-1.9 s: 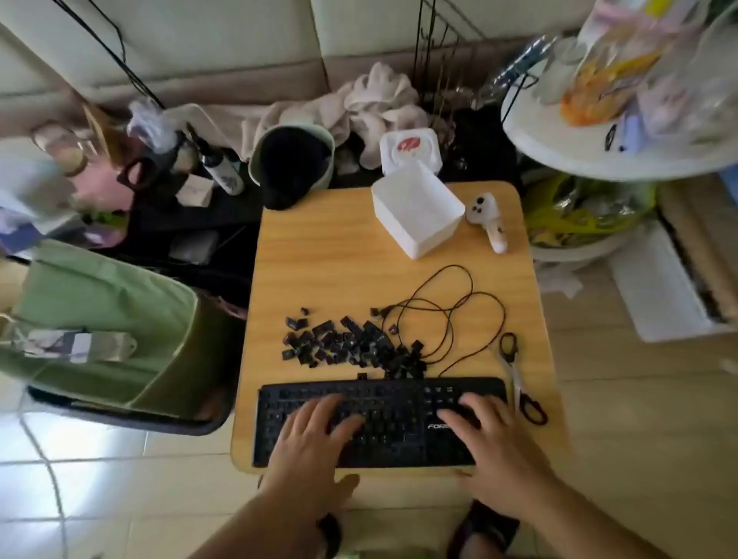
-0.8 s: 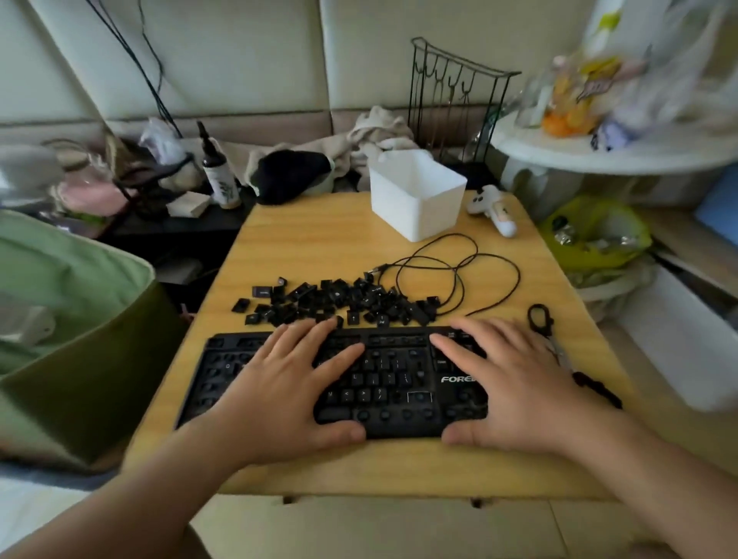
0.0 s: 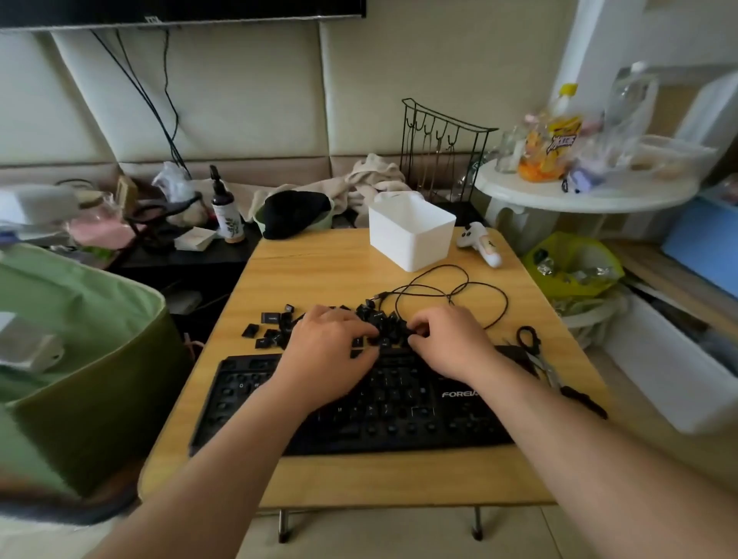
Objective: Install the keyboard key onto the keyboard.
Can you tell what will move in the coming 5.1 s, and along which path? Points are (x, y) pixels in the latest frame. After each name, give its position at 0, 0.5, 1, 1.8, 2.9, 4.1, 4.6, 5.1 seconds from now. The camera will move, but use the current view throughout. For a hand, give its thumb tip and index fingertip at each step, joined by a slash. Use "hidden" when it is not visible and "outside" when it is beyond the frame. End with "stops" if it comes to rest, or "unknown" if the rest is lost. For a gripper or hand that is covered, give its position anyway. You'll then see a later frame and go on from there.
black keycap: hidden (413, 325) (502, 338) (539, 358) (528, 380) hidden hidden hidden
left hand: (378, 345)/(379, 326) (378, 340)/(386, 325) (494, 333)/(502, 325) (508, 393)/(513, 377) (505, 436)/(504, 398) (431, 344)/(442, 337) (398, 331)/(408, 319) (392, 325)/(399, 315)
right hand: (409, 336)/(405, 327) (410, 330)/(409, 323) (502, 359)/(496, 318) (543, 369)/(525, 347) (523, 391)/(514, 368) (533, 333)/(524, 332) (420, 329)/(421, 335) (414, 330)/(426, 328)

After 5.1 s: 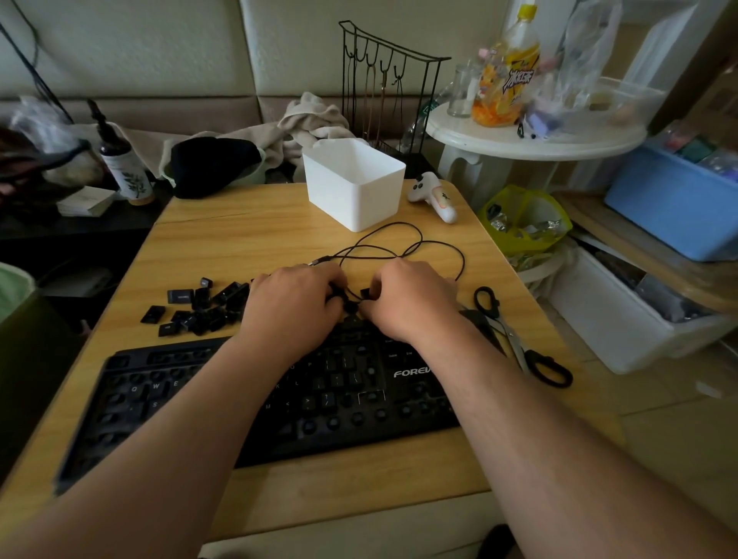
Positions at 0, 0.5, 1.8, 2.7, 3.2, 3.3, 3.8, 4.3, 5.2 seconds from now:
black keycap: (349, 305) (381, 274) (482, 339) (470, 388) (471, 394) (472, 394) (472, 392) (468, 392) hidden
left hand: (334, 295)/(343, 282) (375, 282)/(376, 259) (464, 327)/(475, 337) (442, 402)/(449, 381) (452, 420)/(458, 389) (454, 419)/(459, 389) (457, 416)/(467, 392) (461, 407)/(462, 394) (352, 286)/(350, 284)
right hand: (362, 299)/(375, 295) (384, 294)/(377, 265) (494, 347)/(485, 324) (473, 390)/(464, 378) (473, 395)/(461, 377) (474, 396)/(465, 380) (470, 388)/(467, 386) (461, 383)/(468, 388) (382, 287)/(369, 283)

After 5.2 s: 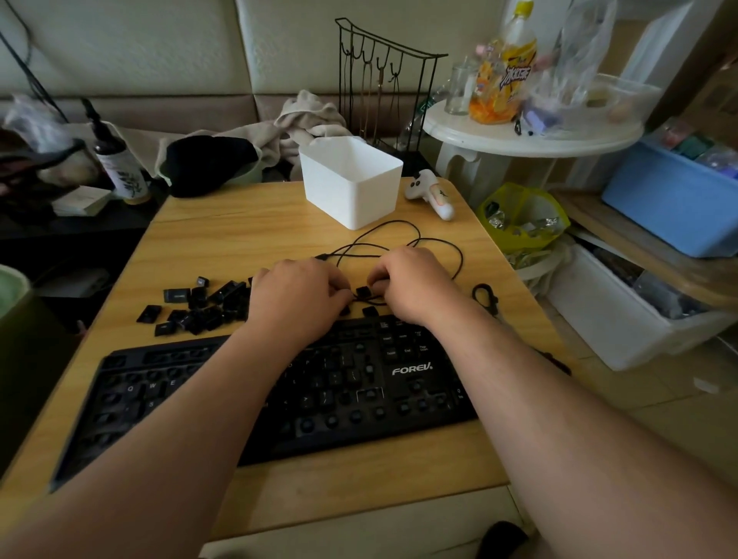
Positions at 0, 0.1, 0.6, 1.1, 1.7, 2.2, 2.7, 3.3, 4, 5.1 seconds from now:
black keycap: (364, 292) (373, 272) (382, 268) (395, 277) (455, 340) (444, 346) (442, 346) (456, 337) (432, 345) (445, 352)
left hand: (349, 284)/(348, 281) (359, 280)/(357, 268) (380, 276)/(371, 257) (393, 285)/(389, 271) (417, 347)/(428, 330) (419, 356)/(435, 337) (422, 357)/(439, 333) (399, 354)/(414, 340) (409, 363)/(425, 340) (420, 363)/(434, 345)
right hand: (380, 285)/(366, 281) (368, 274)/(362, 267) (389, 280)/(378, 251) (401, 288)/(394, 263) (454, 350)/(447, 334) (446, 349)/(439, 337) (438, 347)/(434, 339) (453, 342)/(446, 326) (439, 347)/(437, 347) (450, 348)/(434, 341)

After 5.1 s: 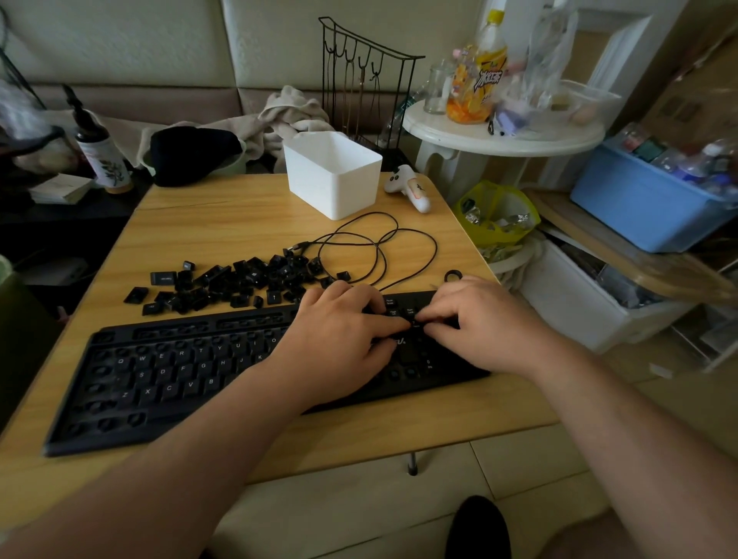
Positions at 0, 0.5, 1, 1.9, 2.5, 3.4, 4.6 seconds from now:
black keycap: (416, 326) (409, 320) (425, 315) (423, 295) (426, 320) (417, 322) hidden
left hand: (394, 336)/(407, 321) (383, 327)/(397, 313) (385, 329)/(398, 313) (413, 302)/(418, 303) (358, 346)/(338, 290) (350, 382)/(329, 303) (351, 380)/(329, 302)
right hand: (422, 324)/(408, 318) (408, 321)/(422, 327) (425, 312)/(430, 313) (430, 310)/(422, 287) (427, 330)/(418, 313) (418, 328)/(409, 313) (416, 308)/(425, 310)

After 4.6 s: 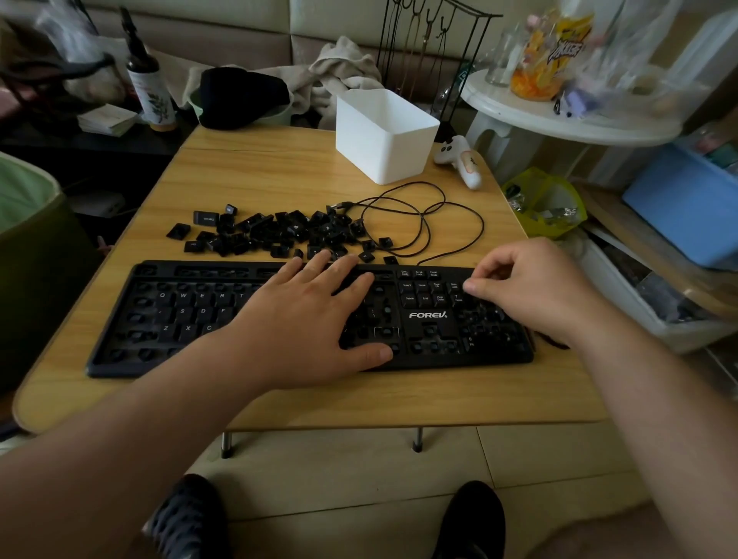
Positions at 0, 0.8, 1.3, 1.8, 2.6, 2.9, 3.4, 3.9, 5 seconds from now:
black keycap: hidden (370, 244) (413, 230) (435, 245) (454, 268) (487, 305) (483, 311) (478, 314) (476, 309)
left hand: (392, 345)/(373, 264) (376, 249)/(357, 254) (411, 219)/(407, 231) (422, 246)/(437, 243) (453, 268)/(445, 257) (418, 279)/(429, 269) (389, 316)/(390, 299) stops
right hand: (462, 283)/(472, 286) (419, 247)/(427, 252) (416, 240)/(410, 197) (443, 250)/(430, 224) (455, 280)/(443, 265) (484, 316)/(476, 300) (481, 321)/(475, 306) (473, 318)/(474, 309) (465, 315)/(474, 307)

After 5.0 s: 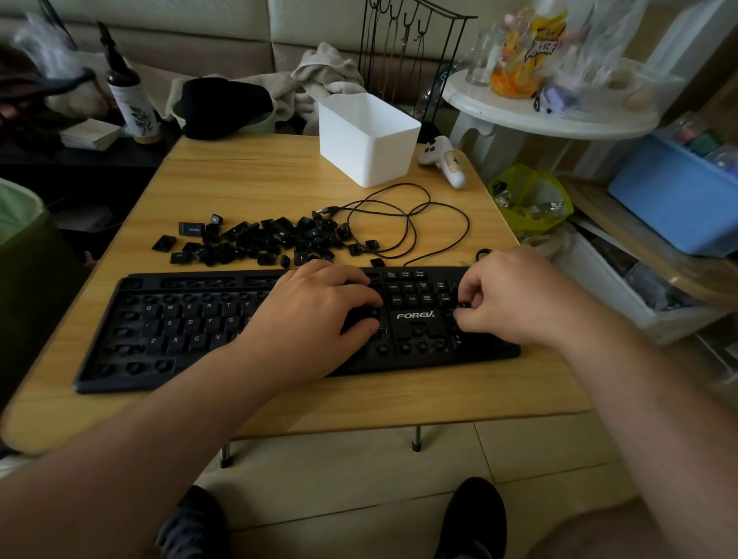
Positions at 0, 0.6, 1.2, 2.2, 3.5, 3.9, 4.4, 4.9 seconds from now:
black keycap: (371, 244) (371, 244) (371, 244) (371, 244) (371, 244) (371, 244) (379, 256) (414, 222)
left hand: (376, 318)/(379, 300) (377, 318)/(381, 298) (377, 318)/(383, 294) (377, 318)/(382, 296) (380, 321)/(384, 298) (359, 279)/(369, 269) (357, 251)/(394, 254) (406, 225)/(424, 218)
right hand: (452, 313)/(460, 305) (463, 313)/(459, 301) (457, 312)/(449, 296) (473, 311)/(458, 295) (473, 295)/(469, 293) (457, 306)/(468, 308) (425, 266)/(435, 271) (421, 241)/(421, 195)

